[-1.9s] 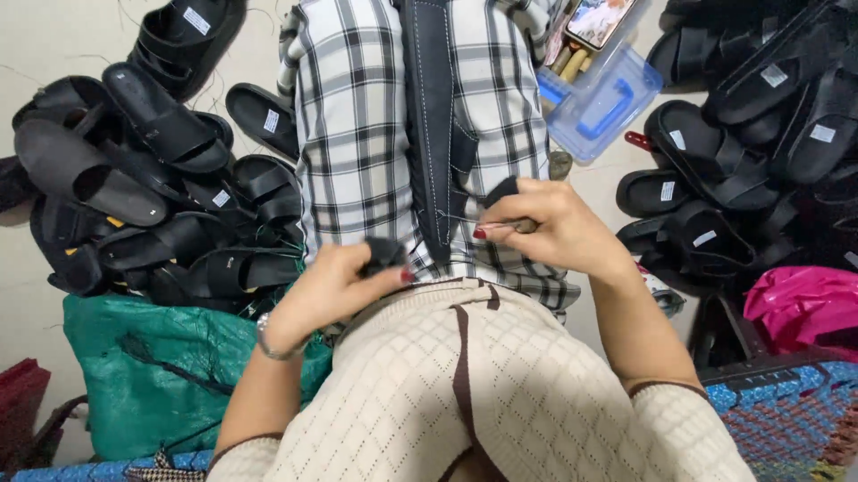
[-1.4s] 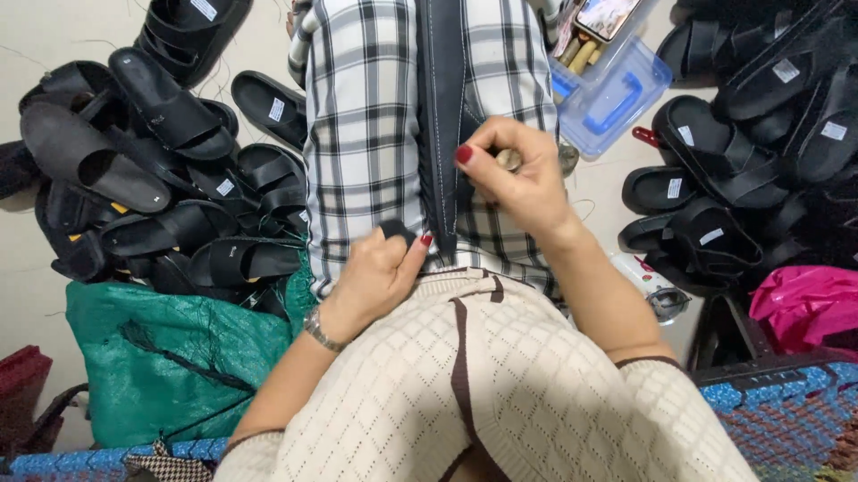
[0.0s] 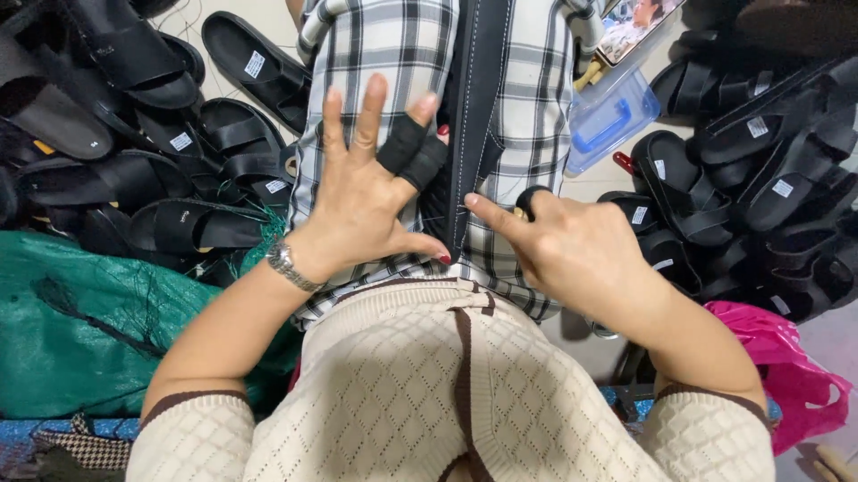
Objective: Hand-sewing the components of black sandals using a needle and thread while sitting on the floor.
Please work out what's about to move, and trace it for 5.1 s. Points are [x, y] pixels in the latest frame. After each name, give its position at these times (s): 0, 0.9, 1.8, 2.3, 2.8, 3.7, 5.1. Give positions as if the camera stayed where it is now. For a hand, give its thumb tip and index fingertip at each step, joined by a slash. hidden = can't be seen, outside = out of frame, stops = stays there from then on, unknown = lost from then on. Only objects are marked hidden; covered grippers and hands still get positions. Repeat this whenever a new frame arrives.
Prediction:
black sandal with white stitching: [471, 127] [473, 123] [467, 109] [472, 108] [486, 113] [473, 142] [473, 142]
wooden-handled sewing awl: [512, 212] [470, 211] [495, 224] [507, 231] [511, 252] [669, 244] hidden
thin sewing thread: [442, 214] [442, 214] [458, 221] [459, 220] [470, 217] [456, 210] [462, 216]
left hand: [453, 260]/[453, 131] [451, 261]/[437, 136] [460, 240]/[416, 209] [455, 242]/[422, 167] [458, 238]/[432, 168] [321, 196]/[317, 190] [246, 161]/[212, 169]
right hand: [518, 230]/[476, 192] [480, 219]/[480, 201] [552, 273]/[496, 234] [490, 235]/[488, 216] [517, 256]/[488, 244] [665, 198]/[666, 191] [583, 189]/[562, 154]

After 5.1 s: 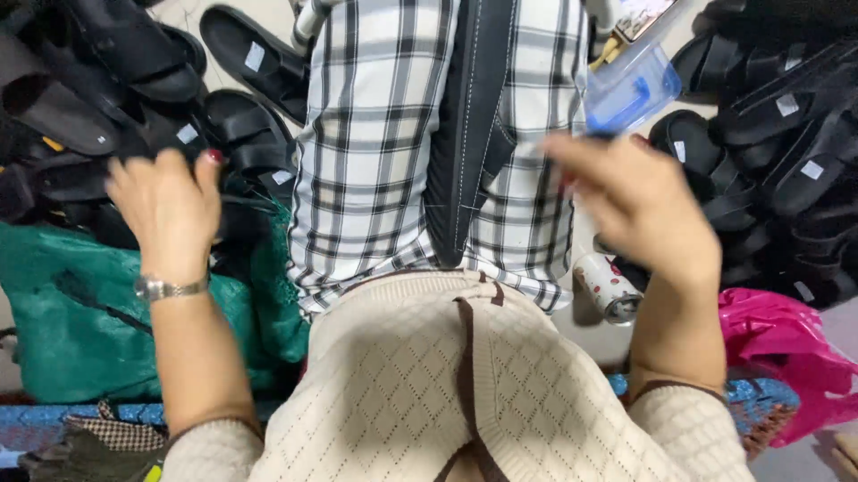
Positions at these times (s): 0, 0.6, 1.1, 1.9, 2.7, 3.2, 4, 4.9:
black sandal with white stitching: [471, 127] [477, 122] [478, 109] [463, 107] [463, 107] [477, 101] [475, 111] [469, 122]
wooden-handled sewing awl: hidden [507, 200] [487, 198] [478, 194] [531, 206] [515, 210] [532, 186] [539, 208]
thin sewing thread: [456, 206] [445, 208] [445, 208] [447, 191] [428, 194] [466, 197] [475, 206] [455, 196]
left hand: [230, 155]/[197, 164] [441, 256]/[449, 119] [443, 249]/[454, 121] [423, 214]/[435, 190] [413, 235]/[352, 216] [479, 247]/[434, 147] [477, 250]/[438, 159] [408, 276]/[396, 271]
right hand: [580, 174]/[557, 138] [517, 215]/[475, 186] [510, 223]/[468, 190] [491, 201]/[484, 182] [522, 244]/[518, 193] [484, 217]/[481, 213] [513, 217]/[495, 215] [509, 209]/[513, 207]

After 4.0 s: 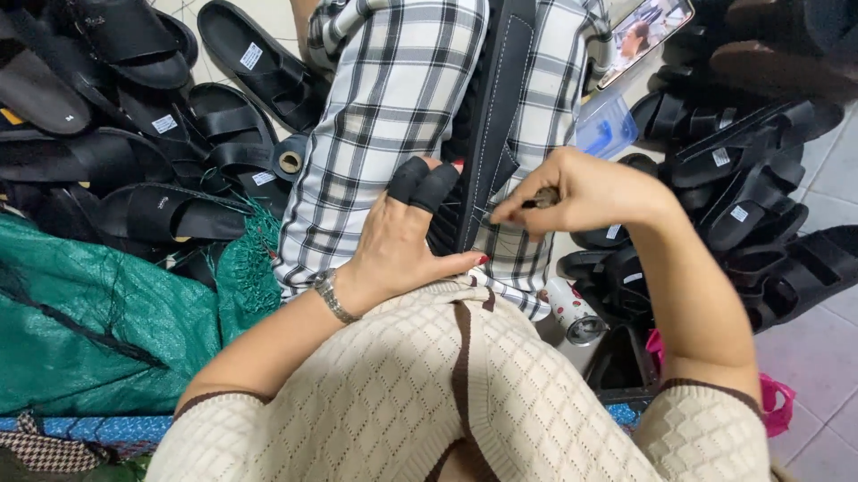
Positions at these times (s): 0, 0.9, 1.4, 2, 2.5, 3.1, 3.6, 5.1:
black sandal with white stitching: [492, 127] [486, 136] [486, 136] [486, 136] [478, 126] [467, 125] [467, 154] [482, 154]
wooden-handled sewing awl: [542, 198] [546, 218] [562, 160] [629, 163] [495, 172] [489, 196] hidden [488, 239]
thin sewing thread: [483, 214] [466, 203] [475, 221] [485, 199] hidden hidden [458, 229] [454, 231]
left hand: [483, 256]/[459, 166] [419, 276]/[403, 272] [444, 232]/[403, 255] [334, 189]/[321, 141] [445, 252]/[422, 233] [449, 258]/[420, 245] [315, 191]/[300, 180] [461, 271]/[466, 162]
right hand: [523, 225]/[504, 223] [520, 218]/[522, 216] [531, 137]/[529, 154] [594, 146]/[625, 106] [463, 164]/[526, 95] [447, 207]/[474, 159] [558, 222]/[565, 176] [507, 253]/[479, 224]

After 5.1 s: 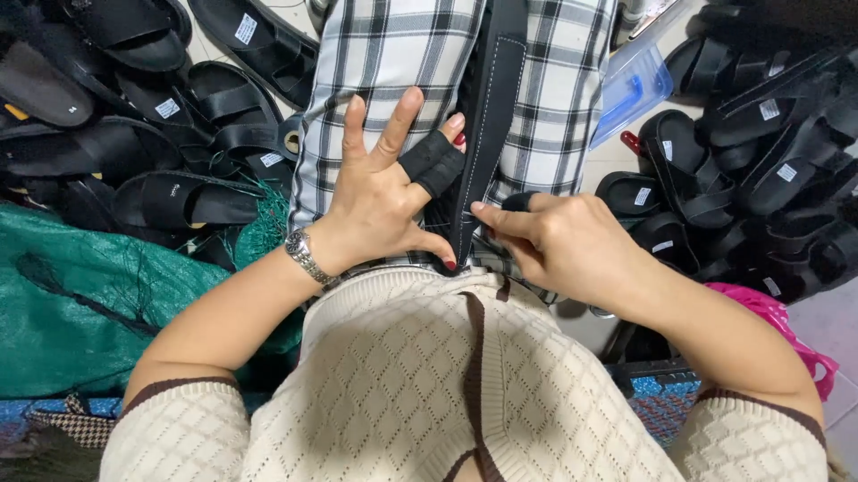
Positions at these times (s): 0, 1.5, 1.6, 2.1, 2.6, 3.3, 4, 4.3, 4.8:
wooden-handled sewing awl: [493, 228] [496, 232] [501, 232] [530, 218] [609, 221] [837, 191] [582, 194] [558, 170] [524, 209]
thin sewing thread: [456, 220] hidden [438, 229] [467, 209] [493, 219] [478, 217] [483, 219] [479, 210] [454, 206]
left hand: [466, 262]/[466, 142] [459, 257]/[426, 228] [461, 258]/[430, 218] [474, 261]/[430, 152] [493, 257]/[454, 148] [194, 154]/[171, 128] [460, 235]/[432, 219] [417, 276]/[375, 293] [415, 235]/[404, 98]
right hand: [515, 243]/[483, 211] [502, 242]/[474, 215] [530, 261]/[489, 215] [490, 234]/[493, 223] [561, 247]/[554, 221] [824, 167]/[842, 155] [546, 199]/[539, 208] [522, 150]/[524, 158] [522, 226]/[489, 193]

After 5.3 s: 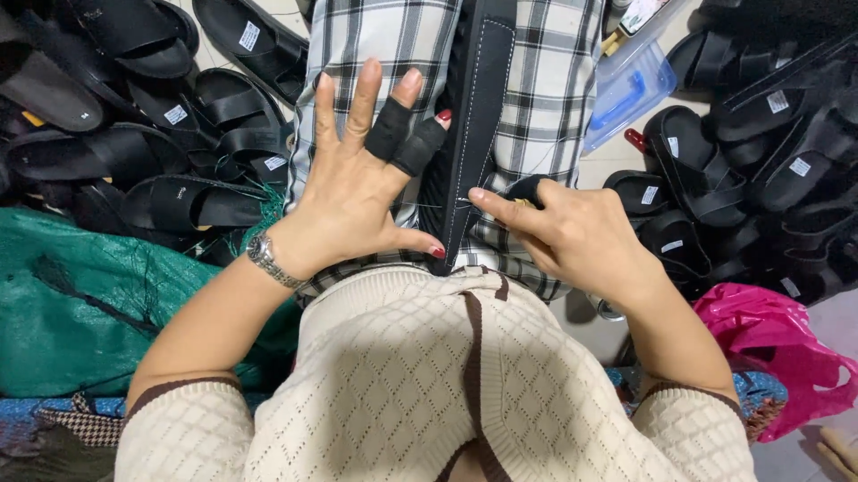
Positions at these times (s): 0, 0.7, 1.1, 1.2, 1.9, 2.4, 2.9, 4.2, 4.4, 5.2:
black sandal with white stitching: [471, 131] [479, 132] [454, 132] [454, 132] [460, 125] [467, 135] [465, 134] [483, 143] [483, 143] [465, 135]
wooden-handled sewing awl: [516, 204] [498, 212] [484, 218] [483, 218] [519, 231] [538, 239] [522, 221] [558, 197] [530, 179] [449, 151]
thin sewing thread: [445, 205] [434, 210] [428, 213] [415, 218] [430, 201] [451, 206] [459, 207] [465, 213] [458, 196] hidden
left hand: [434, 255]/[447, 118] [463, 258]/[458, 137] [389, 241]/[378, 234] [379, 264]/[373, 253] [454, 252]/[419, 220] [427, 250]/[383, 168] [464, 259]/[426, 158] [416, 227]/[412, 194] [417, 245]/[373, 272] [439, 267]/[386, 249]
right hand: [516, 222]/[478, 191] [503, 232]/[475, 198] [502, 225]/[493, 183] [498, 234]/[490, 187] [494, 224]/[467, 203] [490, 235]/[518, 192] [507, 221]/[502, 216] [521, 199]/[512, 211] [485, 170]/[489, 177] [440, 153]/[498, 60]

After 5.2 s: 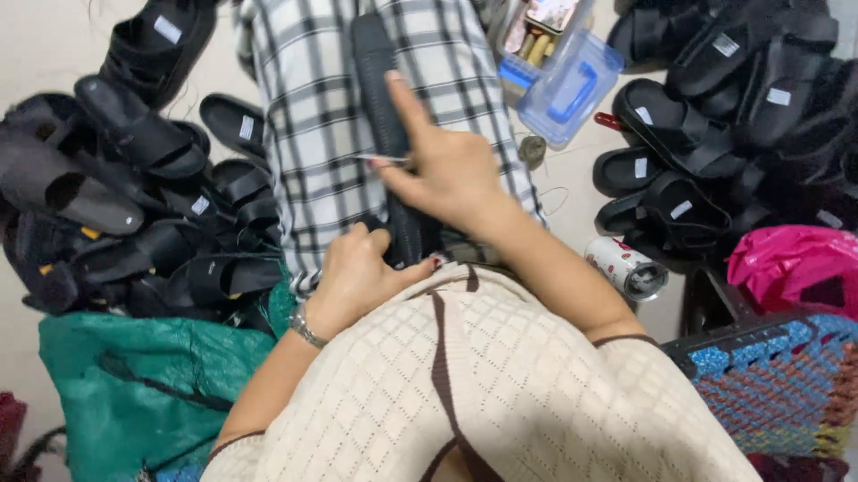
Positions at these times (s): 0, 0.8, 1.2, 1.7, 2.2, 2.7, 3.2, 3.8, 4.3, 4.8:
wooden-handled sewing awl: [391, 159] [440, 192] [443, 198] [449, 199] [441, 200] [426, 199] [423, 201] hidden hidden [479, 238]
left hand: [423, 266]/[376, 262] [429, 257]/[402, 152] [425, 260]/[385, 137] [428, 260]/[387, 136] [432, 252]/[396, 145] [390, 232]/[370, 235] [413, 244]/[399, 221] [424, 254]/[410, 240] [400, 232]/[396, 218] [404, 254]/[360, 192]
right hand: [387, 164]/[403, 75] [466, 206]/[426, 183] [468, 207]/[427, 188] [470, 200]/[422, 185] [469, 213]/[426, 188] [439, 201]/[439, 190] [444, 202]/[434, 194] [454, 205]/[427, 199] [454, 212]/[425, 200] [498, 241]/[478, 201]

